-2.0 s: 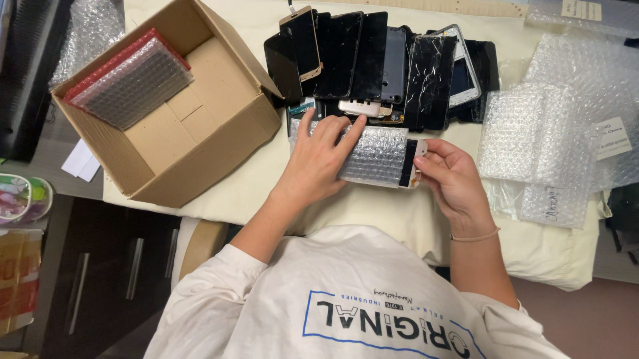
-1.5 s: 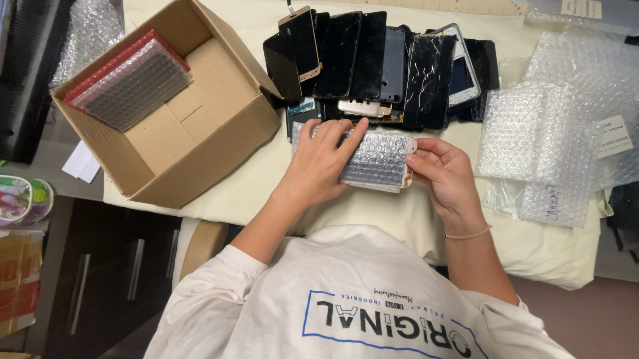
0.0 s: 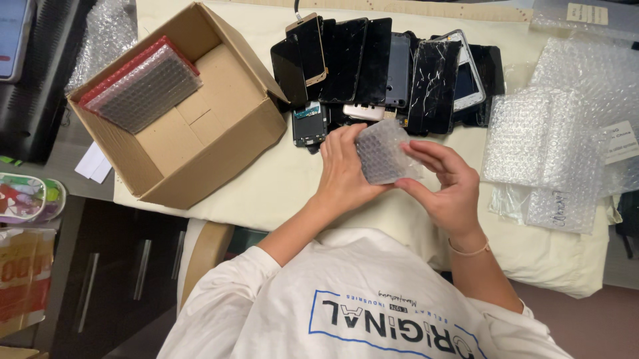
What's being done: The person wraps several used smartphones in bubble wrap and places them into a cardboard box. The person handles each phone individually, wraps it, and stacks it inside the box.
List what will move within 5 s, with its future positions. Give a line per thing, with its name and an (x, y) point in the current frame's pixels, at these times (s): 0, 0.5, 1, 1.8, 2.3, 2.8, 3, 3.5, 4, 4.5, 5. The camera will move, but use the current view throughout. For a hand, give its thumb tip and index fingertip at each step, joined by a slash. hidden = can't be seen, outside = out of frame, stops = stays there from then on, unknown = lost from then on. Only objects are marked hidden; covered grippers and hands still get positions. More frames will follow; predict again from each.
phone screen with white bezel: (377, 155) (384, 166) (381, 163) (171, 98) (169, 96) (173, 91) (175, 89) (147, 96) stops
clear bubble wrap pouch: (379, 153) (386, 166) (381, 163) (174, 97) (171, 96) (175, 90) (177, 88) (147, 93) stops
bubble wrap pouch with small white sticker: (515, 139) (515, 139) (515, 139) (515, 139) (515, 139) (515, 139) (515, 139) (515, 139) (517, 133) (447, 136) (382, 150)
left hand: (399, 187)/(364, 125) (374, 172)/(379, 162) (350, 171)/(351, 166) (79, 128)/(89, 135) (94, 117)/(105, 122) (105, 102)/(111, 100) (116, 107)/(119, 98) (309, 157)/(309, 136) (399, 184)/(402, 164) (435, 196)/(428, 115) (395, 195)/(393, 123)
right hand: (393, 182)/(413, 143) (415, 162)/(413, 158) (405, 155)/(400, 154) (196, 61)/(193, 57) (188, 64)/(183, 65) (190, 66)/(190, 47) (206, 65)/(205, 45) (463, 143)/(505, 126) (491, 151)/(545, 140) (426, 183)/(483, 144) (368, 203)/(412, 144)

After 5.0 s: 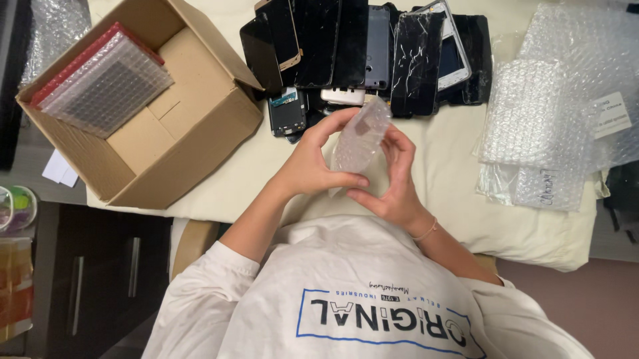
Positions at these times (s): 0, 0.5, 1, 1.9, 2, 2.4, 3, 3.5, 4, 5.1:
bubble wrap pouch with small white sticker: (359, 140) (341, 154) (349, 156) (335, 148) (336, 148) (334, 146) (334, 146) (334, 147) (329, 137) (356, 146)
cracked black phone screen: (416, 64) (416, 64) (416, 64) (423, 67) (426, 69) (432, 69) (419, 72) (446, 64) (438, 128) (390, 148)
left hand: (371, 188)/(366, 112) (352, 182)/(356, 121) (328, 174)/(329, 112) (305, 169)/(316, 116) (306, 169)/(318, 117) (304, 166)/(316, 115) (307, 166)/(317, 116) (334, 183)/(321, 120) (327, 161)/(317, 108) (342, 174)/(357, 110)
right hand: (346, 196)/(388, 133) (374, 180)/(387, 153) (370, 175)/(364, 165) (438, 108)/(455, 107) (439, 106)/(454, 103) (451, 105)/(465, 101) (430, 111)/(446, 111) (486, 94)/(485, 98) (497, 124)/(489, 123) (439, 125)/(430, 125)

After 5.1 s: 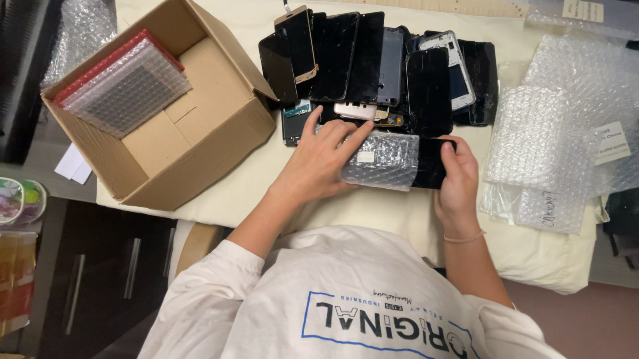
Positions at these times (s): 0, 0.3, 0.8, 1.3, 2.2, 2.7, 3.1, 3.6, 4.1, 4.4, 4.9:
bubble wrap pouch with small white sticker: (367, 158) (374, 148) (372, 150) (372, 147) (382, 156) (370, 159) (265, 145) (145, 96) (159, 99) (150, 96) (137, 97)
cracked black phone screen: (399, 161) (409, 156) (374, 152) (372, 149) (380, 159) (368, 162) (265, 147) (145, 96) (161, 101) (151, 98) (138, 100)
left hand: (352, 184)/(372, 123) (328, 141)/(305, 114) (340, 148)/(339, 141) (340, 145)/(340, 139) (344, 147)/(345, 138) (322, 148)/(319, 125) (201, 167)/(196, 161) (85, 129)/(91, 127) (102, 120)/(108, 119) (91, 111)/(99, 114) (232, 145)/(219, 107)
right hand: (448, 141)/(440, 140) (463, 142)/(454, 140) (427, 167)/(430, 146) (427, 162)/(425, 150) (427, 170)/(427, 160) (413, 165)/(417, 149) (302, 125)/(299, 109) (169, 71)/(164, 67) (179, 72)/(170, 65) (169, 73)/(156, 41) (218, 131)/(206, 99)

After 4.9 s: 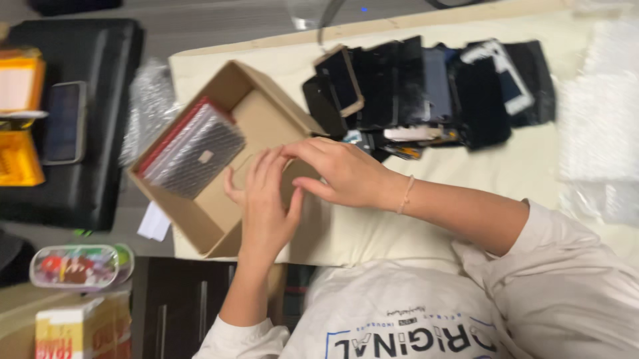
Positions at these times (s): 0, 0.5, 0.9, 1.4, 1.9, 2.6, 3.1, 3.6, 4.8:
clear bubble wrap pouch: (594, 130) (594, 130) (611, 117) (457, 165) (427, 185) (403, 184) (410, 188) (411, 187) (421, 190)
black phone screen with silver back: (481, 103) (481, 103) (481, 103) (481, 103) (481, 103) (507, 115) (551, 190) (519, 190) (492, 188)
left hand: (301, 189)/(289, 156) (486, 222)/(490, 194) (507, 216)/(497, 180) (488, 224)/(467, 146) (427, 226)/(423, 157) (407, 217)/(402, 161) (410, 219)/(412, 162) (402, 217)/(420, 158) (365, 181)/(377, 183)
right hand: (295, 180)/(282, 153) (564, 153)/outside (582, 150)/outside (459, 229)/(488, 175) (470, 217)/(464, 200) (533, 141)/(535, 144) (597, 179)/(597, 175) (556, 176)/(556, 170) (535, 173)/(531, 166)

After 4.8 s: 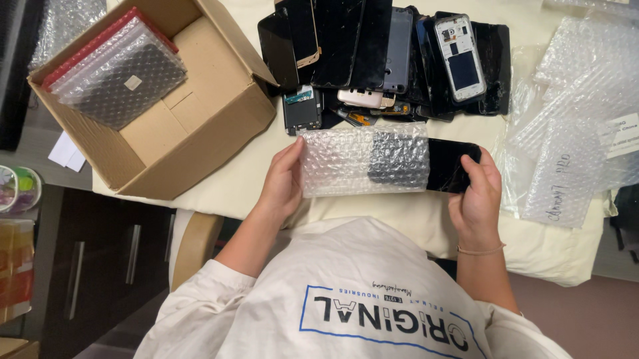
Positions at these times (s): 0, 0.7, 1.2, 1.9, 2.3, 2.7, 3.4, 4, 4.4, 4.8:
clear bubble wrap pouch: (364, 160) (356, 143) (340, 149) (336, 147) (342, 149) (361, 152) (350, 142) (392, 129) (387, 141) (189, 113)
black phone screen with silver back: (424, 165) (420, 172) (396, 177) (376, 161) (368, 161) (363, 161) (354, 147) (391, 131) (384, 144) (183, 117)
left hand: (301, 139)/(315, 143) (288, 118)/(278, 105) (344, 208)/(357, 172) (363, 215)/(368, 199) (361, 219)/(381, 193) (393, 214)/(398, 193) (387, 156)/(382, 120) (366, 161)/(336, 135) (320, 150)/(320, 132) (156, 166)/(153, 164)
right hand: (467, 156)/(465, 149) (464, 185)/(466, 181) (452, 197)/(433, 208) (438, 174)/(435, 165) (433, 178)/(431, 171) (419, 177)/(411, 164) (410, 191)/(418, 150) (434, 142)/(440, 134) (401, 120)/(399, 115) (191, 59)/(193, 67)

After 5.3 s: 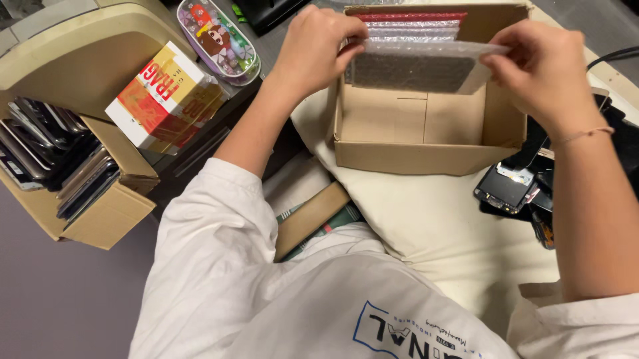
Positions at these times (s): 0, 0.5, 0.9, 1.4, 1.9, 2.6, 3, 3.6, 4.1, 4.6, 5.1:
clear bubble wrap pouch: (424, 66) (401, 65) stops
black phone screen with silver back: (414, 70) (396, 69) stops
bubble wrap pouch with handwriting: outside outside outside outside outside outside outside outside outside outside (638, 329)
left hand: (362, 47)/(361, 42) (347, 44)/(343, 46) (349, 47)/(348, 30) (511, 214)/(521, 204) (532, 280)/(530, 280) (533, 291)/(530, 290) (589, 348)/(616, 314) outside (540, 342)/(617, 309) (521, 280)/(582, 264) (510, 270)/(562, 257)
right hand: (490, 59)/(493, 52) (449, 59)/(453, 55) (454, 61)/(468, 50) (514, 207)/(517, 195) outside outside outside outside outside outside outside

